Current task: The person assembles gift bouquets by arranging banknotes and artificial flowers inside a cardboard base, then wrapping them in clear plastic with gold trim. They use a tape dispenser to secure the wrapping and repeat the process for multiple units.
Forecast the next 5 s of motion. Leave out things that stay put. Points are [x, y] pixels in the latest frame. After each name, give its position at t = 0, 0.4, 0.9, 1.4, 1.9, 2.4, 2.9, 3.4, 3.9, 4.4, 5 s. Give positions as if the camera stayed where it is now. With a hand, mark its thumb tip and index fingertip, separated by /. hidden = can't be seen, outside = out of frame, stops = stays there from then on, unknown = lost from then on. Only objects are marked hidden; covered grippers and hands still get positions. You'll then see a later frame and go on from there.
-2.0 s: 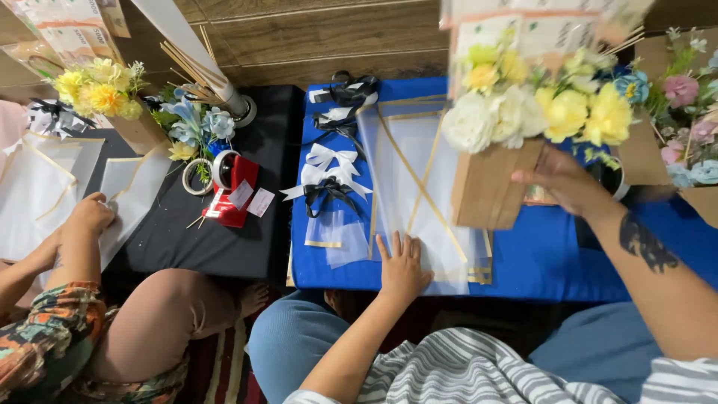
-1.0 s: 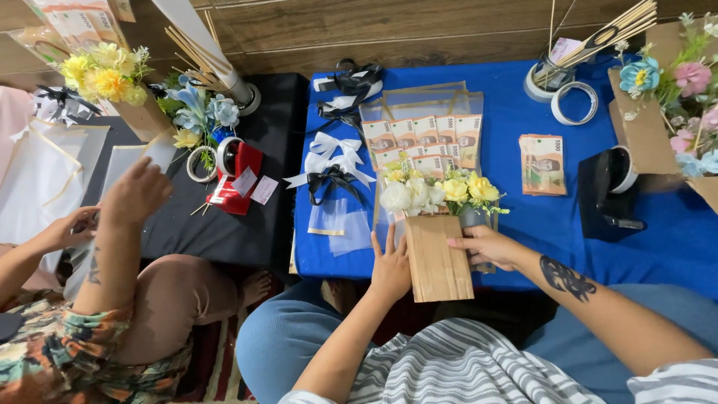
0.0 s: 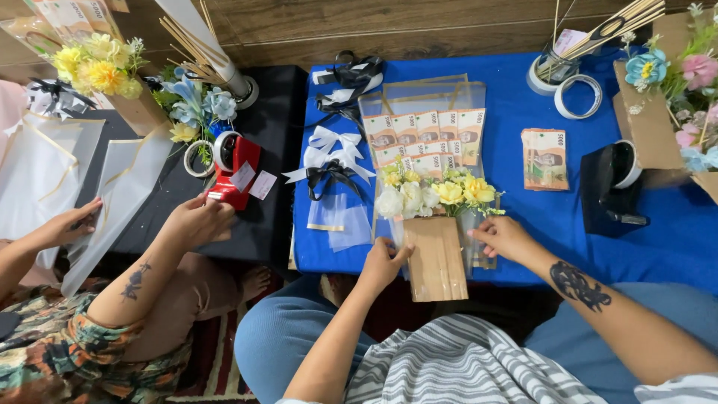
banknote and flower bouquet with cardboard base: [432, 193] [432, 193] [432, 193] [432, 193] [434, 197] [435, 199] [440, 193] [528, 142] [538, 142] [550, 40] [549, 29]
left hand: [414, 246]/[391, 245] [417, 248]/[393, 243] [398, 246]/[393, 243] [401, 246]/[397, 246] [404, 247]/[397, 252] [422, 250]/[407, 244] [410, 250]/[412, 237] [431, 267]/[416, 232] [430, 268]/[416, 237] [437, 269]/[427, 234] [438, 270]/[428, 234]
right hand: [471, 234]/[479, 232] [469, 235]/[476, 233] [469, 239]/[473, 237] [470, 236]/[471, 236] [468, 239]/[472, 242] [457, 247]/[462, 245] [461, 247]/[466, 240] [548, 212]/[543, 196] [557, 211]/[551, 196] [540, 91]/[565, 77] [542, 77]/[564, 61]

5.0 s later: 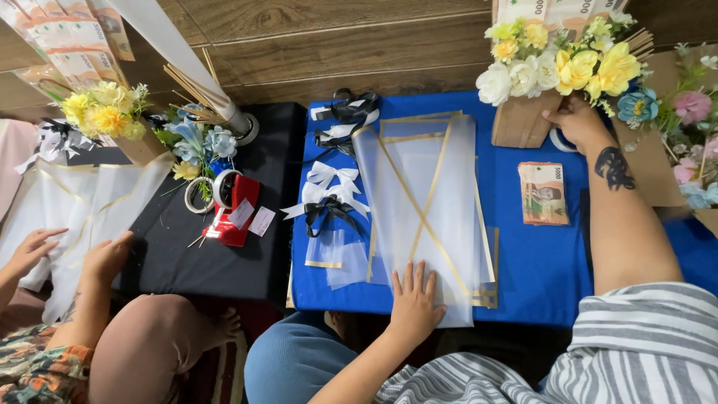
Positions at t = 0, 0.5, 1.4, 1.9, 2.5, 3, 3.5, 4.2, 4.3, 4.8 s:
banknote and flower bouquet with cardboard base: [546, 67] [558, 77] stops
folded translucent wrap with gold trim: [423, 218] [425, 218] [425, 210] [433, 213] [439, 214] [437, 213] stops
left hand: [445, 307]/[434, 270] [447, 309]/[435, 270] [441, 283]/[421, 254] [449, 288]/[428, 258] [454, 293]/[440, 260] [453, 291]/[435, 258] [450, 282]/[430, 249] [447, 280]/[430, 251] [448, 282]/[436, 254] [459, 300]/[438, 255]
right hand: [542, 113]/[563, 96] [554, 123]/[574, 113] [456, 284]/[460, 248] [458, 285]/[460, 250] [463, 285]/[463, 251] [454, 280]/[458, 243] [455, 278]/[458, 242] [454, 278]/[456, 244] [455, 277]/[456, 244] [475, 272]/[474, 235]

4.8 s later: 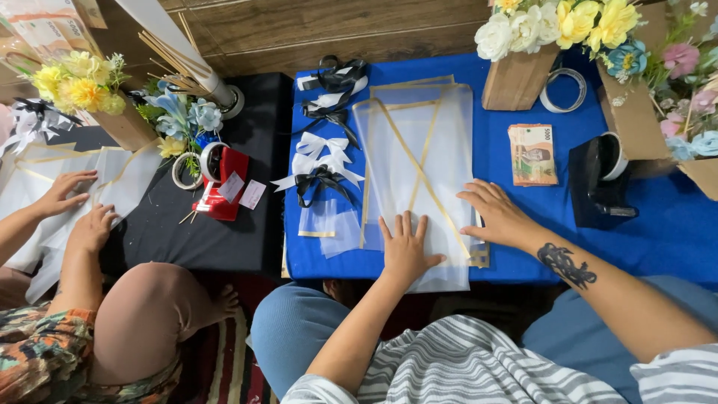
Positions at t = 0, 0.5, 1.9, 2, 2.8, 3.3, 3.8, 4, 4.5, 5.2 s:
small strip of clear tape: hidden hidden hidden hidden [611, 201] [612, 200] [616, 214] [615, 219] [612, 223] hidden
left hand: [445, 260]/[424, 218] [441, 260]/[421, 217] [443, 260]/[428, 216] [442, 259]/[425, 213] [437, 230]/[421, 196] stops
right hand: [461, 233]/[459, 197] [462, 237]/[453, 209] [595, 196]/[600, 201] [626, 216]/[643, 237] [616, 200]/[617, 199] [619, 198]/[619, 198] [622, 220]/[632, 222] [617, 224]/[626, 225] [611, 223]/[621, 226] [455, 198]/[451, 166]

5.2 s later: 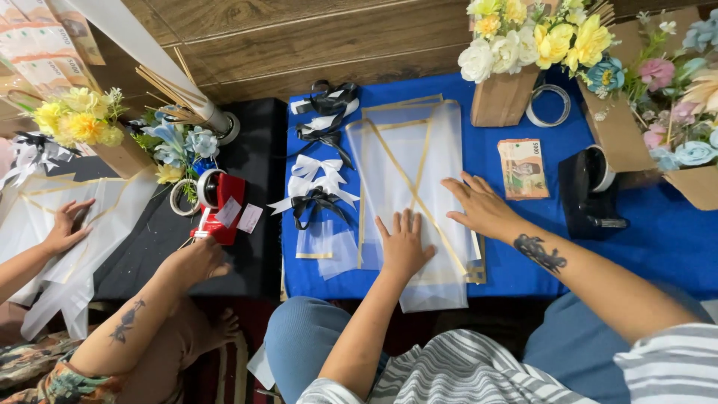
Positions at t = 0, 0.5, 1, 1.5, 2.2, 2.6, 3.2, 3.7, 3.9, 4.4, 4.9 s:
left hand: [432, 249]/[418, 214] [432, 251]/[416, 214] [435, 250]/[411, 212] [432, 240]/[408, 209] stops
right hand: [448, 215]/[443, 183] [440, 209]/[438, 177] [434, 211]/[430, 178] [432, 213]/[428, 181] [431, 221]/[428, 188] [432, 223]/[427, 190] stops

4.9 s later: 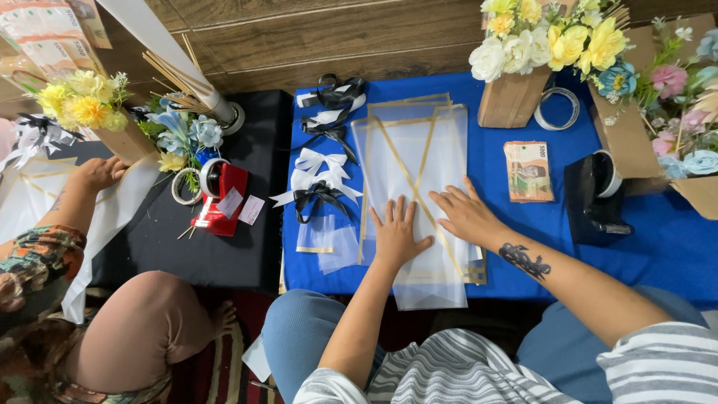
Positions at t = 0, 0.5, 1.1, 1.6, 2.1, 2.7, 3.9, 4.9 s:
banknote and flower bouquet with cardboard base: [537, 49] [537, 49] [537, 49] [537, 49] [537, 49] [537, 49] [528, 50] [427, 222]
folded translucent wrap with gold trim: [415, 193] [415, 193] [415, 193] [415, 193] [415, 193] [415, 193] [417, 197] [421, 213]
small strip of clear tape: hidden [434, 207] [424, 189] [419, 187] [417, 187] [418, 186] hidden hidden
left hand: [432, 241]/[414, 204] [432, 241]/[418, 203] [435, 242]/[415, 199] [437, 243]/[421, 200] [436, 243]/[420, 200] [436, 243]/[421, 200] [393, 239]/[368, 222] [393, 290]/[388, 288]
right hand: [439, 221]/[430, 193] [435, 211]/[432, 206] [425, 191]/[425, 188] [418, 186]/[417, 184] [415, 191]/[414, 187] [415, 186]/[429, 170] [511, 98]/[548, 77] [441, 275]/[442, 262]

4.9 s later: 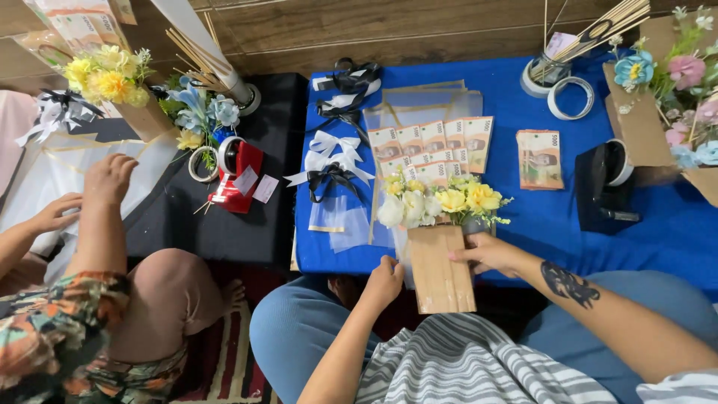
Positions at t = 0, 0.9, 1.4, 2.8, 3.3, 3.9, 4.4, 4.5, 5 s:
banknote and flower bouquet with cardboard base: [436, 202] [437, 208] [435, 205] [434, 200] [446, 195] [450, 178] [437, 178] [436, 176] [447, 184]
folded translucent wrap with gold trim: [430, 196] [431, 195] [429, 196] [431, 193] [439, 158] [440, 153] [429, 166] [429, 165] [446, 170]
left hand: [400, 270]/[395, 269] [423, 263]/[411, 271] [426, 250]/[427, 256] [431, 254]/[431, 244] [448, 262]/[436, 230] [439, 221]/[435, 215] [432, 214]/[428, 217] [436, 217]/[431, 216] [446, 227]/[433, 218]
right hand: [448, 256]/[449, 245] [468, 256]/[474, 255] [468, 248]/[471, 261] [483, 228]/[467, 244] [473, 250]/[468, 228] [468, 233]/[466, 209] [458, 224]/[462, 214] [461, 223]/[462, 212] [472, 232]/[471, 223]

